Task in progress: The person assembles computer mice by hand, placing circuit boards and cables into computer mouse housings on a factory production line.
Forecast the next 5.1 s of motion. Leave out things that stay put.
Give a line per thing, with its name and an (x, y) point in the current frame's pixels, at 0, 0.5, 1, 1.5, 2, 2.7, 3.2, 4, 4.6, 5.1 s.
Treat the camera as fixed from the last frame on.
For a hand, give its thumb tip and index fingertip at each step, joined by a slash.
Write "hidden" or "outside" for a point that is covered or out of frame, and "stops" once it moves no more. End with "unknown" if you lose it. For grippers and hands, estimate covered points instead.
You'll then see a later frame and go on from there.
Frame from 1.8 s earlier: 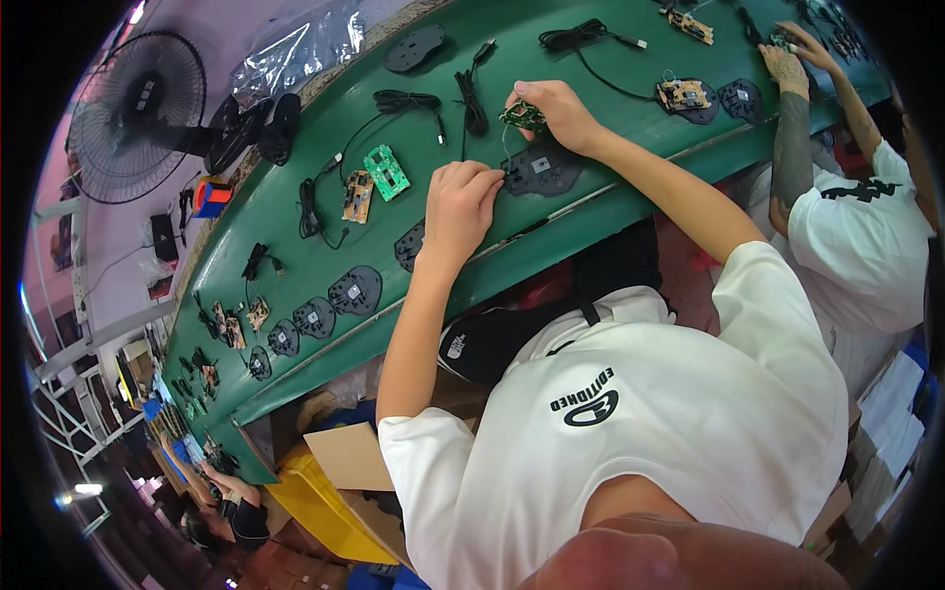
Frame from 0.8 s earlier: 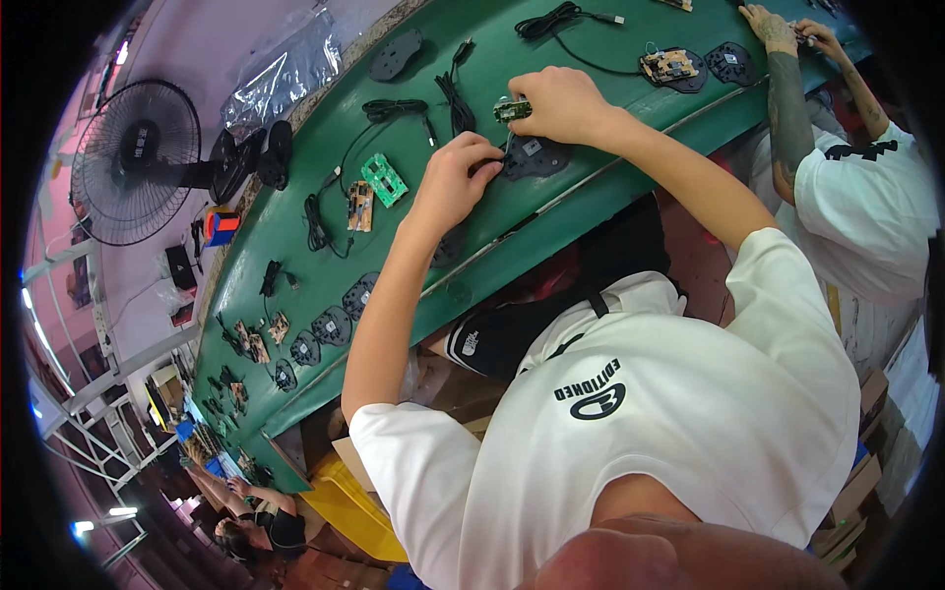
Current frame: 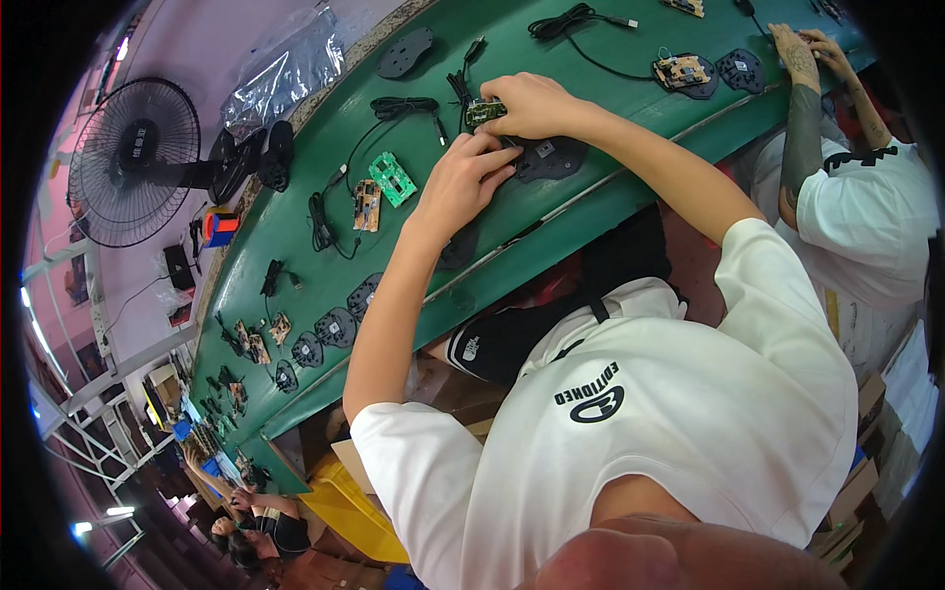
mouse circuit board with black USB cable: (486, 112) (502, 121) (539, 151) (550, 146) (549, 148) (556, 150) (552, 153) (552, 153) (555, 151) (587, 111)
black mouse base housing: (548, 156) (548, 156) (551, 157) (561, 152) (562, 155) (568, 156) (564, 158) (565, 159) (567, 158) (593, 138)
left hand: (512, 171)/(518, 153) (513, 168)/(513, 140) (514, 166)/(516, 140) (544, 164)/(526, 143) (549, 173)/(529, 150) (551, 178)/(529, 154) (553, 178)/(532, 153) (552, 178)/(535, 153) (554, 177)/(532, 145) (465, 243)/(444, 225)
right hand: (487, 130)/(492, 108) (510, 115)/(514, 116) (566, 151)/(541, 129) (575, 151)/(550, 129) (578, 146)/(556, 127) (584, 151)/(566, 127) (586, 156)/(567, 137) (575, 140)/(570, 130) (577, 149)/(568, 128) (555, 110)/(543, 86)

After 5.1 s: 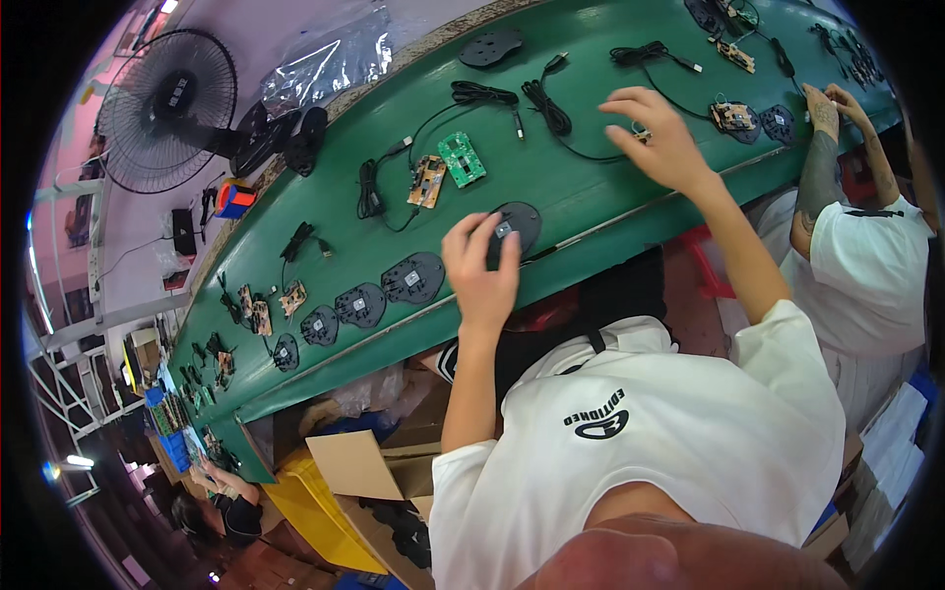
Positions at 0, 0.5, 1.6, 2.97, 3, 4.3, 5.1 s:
mouse circuit board with black USB cable: (642, 136) (664, 138) stops
black mouse base housing: (647, 157) (672, 142) stops
green-backed mouse circuit board with black USB cable: (461, 158) (463, 139) (413, 157) (504, 195) (504, 195) (492, 185) (517, 218)
left hand: (513, 237)/(497, 216) (468, 254)/(449, 236) (429, 166)/(429, 163) (472, 246)/(472, 236) (472, 247)/(473, 237) (485, 233)/(492, 212) (487, 232)/(494, 210)
right hand: (616, 130)/(608, 107) (466, 155)/(463, 121) (427, 184)/(424, 160) (490, 202)/(486, 197) (491, 202)/(486, 197) (486, 189)/(489, 183) (530, 233)/(506, 202)

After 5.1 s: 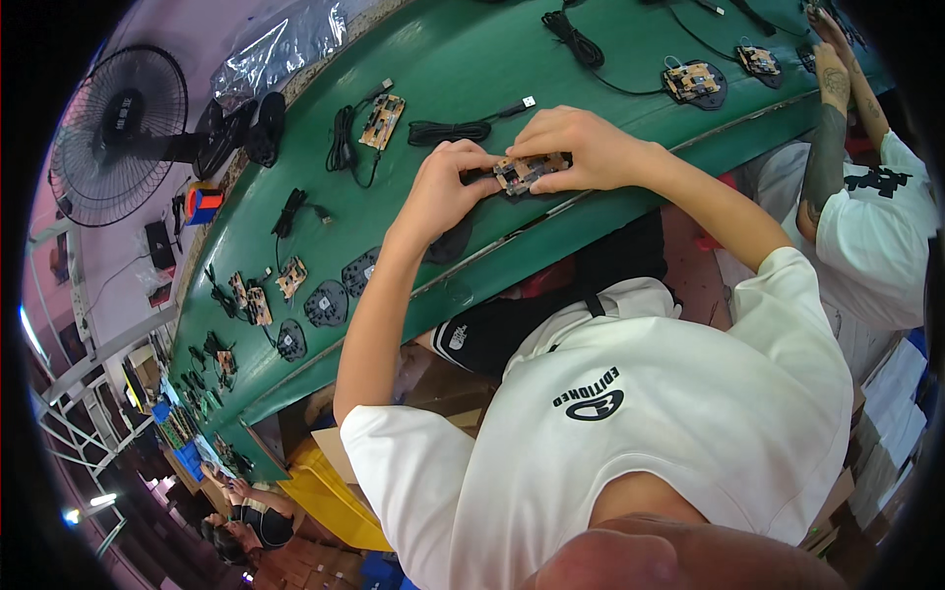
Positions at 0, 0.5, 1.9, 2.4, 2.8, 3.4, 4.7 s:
left hand: (495, 186)/(501, 162) (519, 193)/(501, 159) (524, 192)/(511, 165) (527, 192)/(511, 164) stops
right hand: (545, 186)/(516, 154) (541, 188)/(510, 157) (556, 152)/(543, 130) (553, 152)/(546, 138) (563, 161)/(547, 141) (572, 169)/(550, 150) (565, 166)/(556, 147)

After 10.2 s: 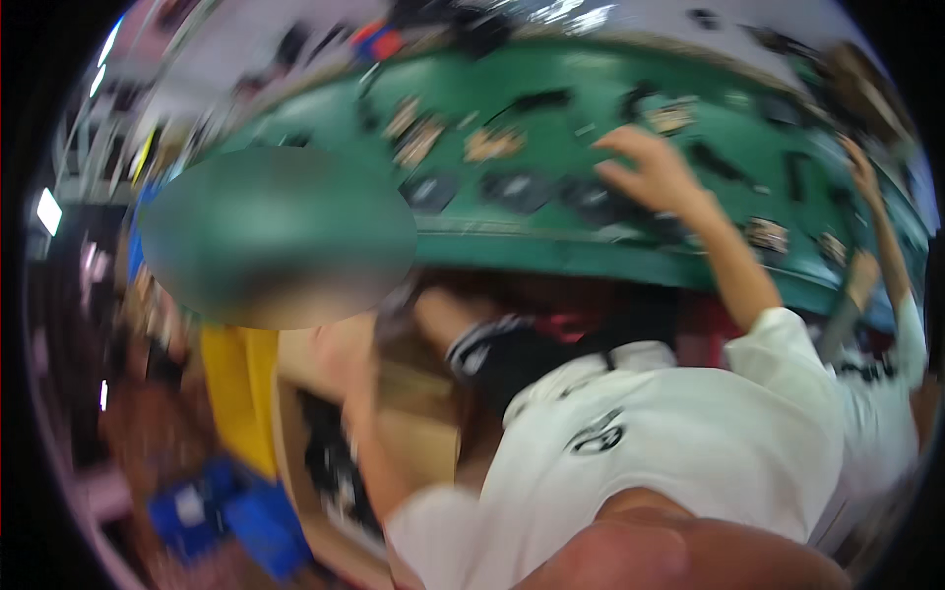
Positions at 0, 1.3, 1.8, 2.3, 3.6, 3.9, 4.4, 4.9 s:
black mouse base housing: (780, 111) (769, 92) (494, 174) (554, 207) (317, 214) (307, 220) (315, 207) (315, 207)
black mouse base housing: hidden hidden (478, 212) (356, 195) (360, 209) stops
black mouse base housing: (478, 35) (478, 35) (478, 35) (478, 35) (430, 51) (427, 61) (384, 76) (275, 218)
left hand: (373, 320)/(363, 311) (286, 317)/(277, 311) (476, 189)/(502, 179) (349, 185)/(327, 187) (322, 212)/(308, 222) (304, 222)/(289, 227) (380, 144)/(381, 136) (273, 218)/(251, 231)
right hand: (612, 166)/(608, 145) (766, 97)/(773, 93) (511, 212)/(511, 193) (584, 220)/(569, 209) (434, 56)/(437, 39) (418, 53)/(423, 35) (404, 73)/(425, 78) (469, 47)/(477, 13)

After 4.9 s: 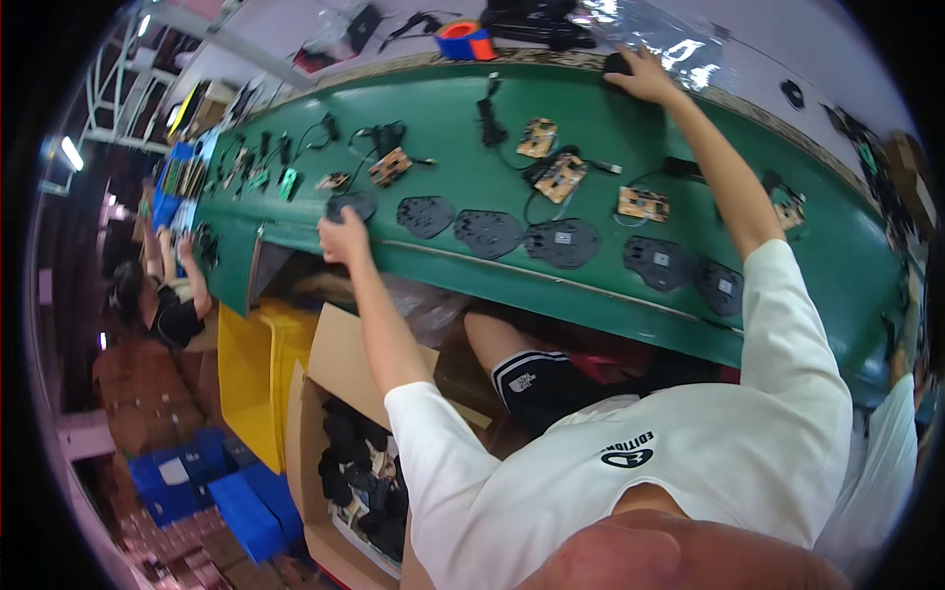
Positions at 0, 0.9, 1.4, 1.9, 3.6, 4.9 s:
black mouse base housing: (351, 208) (370, 215) stops
black mouse base housing: (620, 66) (481, 182) (360, 211) (303, 230) (317, 222) (317, 222)
left hand: (349, 208)/(320, 217) (490, 174)/(462, 165) (310, 224)/(284, 233) (302, 225)/(283, 221) (392, 233)/(368, 222) (395, 229)/(371, 218)
right hand: (603, 77)/(614, 41) (523, 218)/(508, 187) (756, 111)/(753, 107) (727, 93)/(731, 92) (504, 228)/(513, 215) (511, 187)/(495, 171)

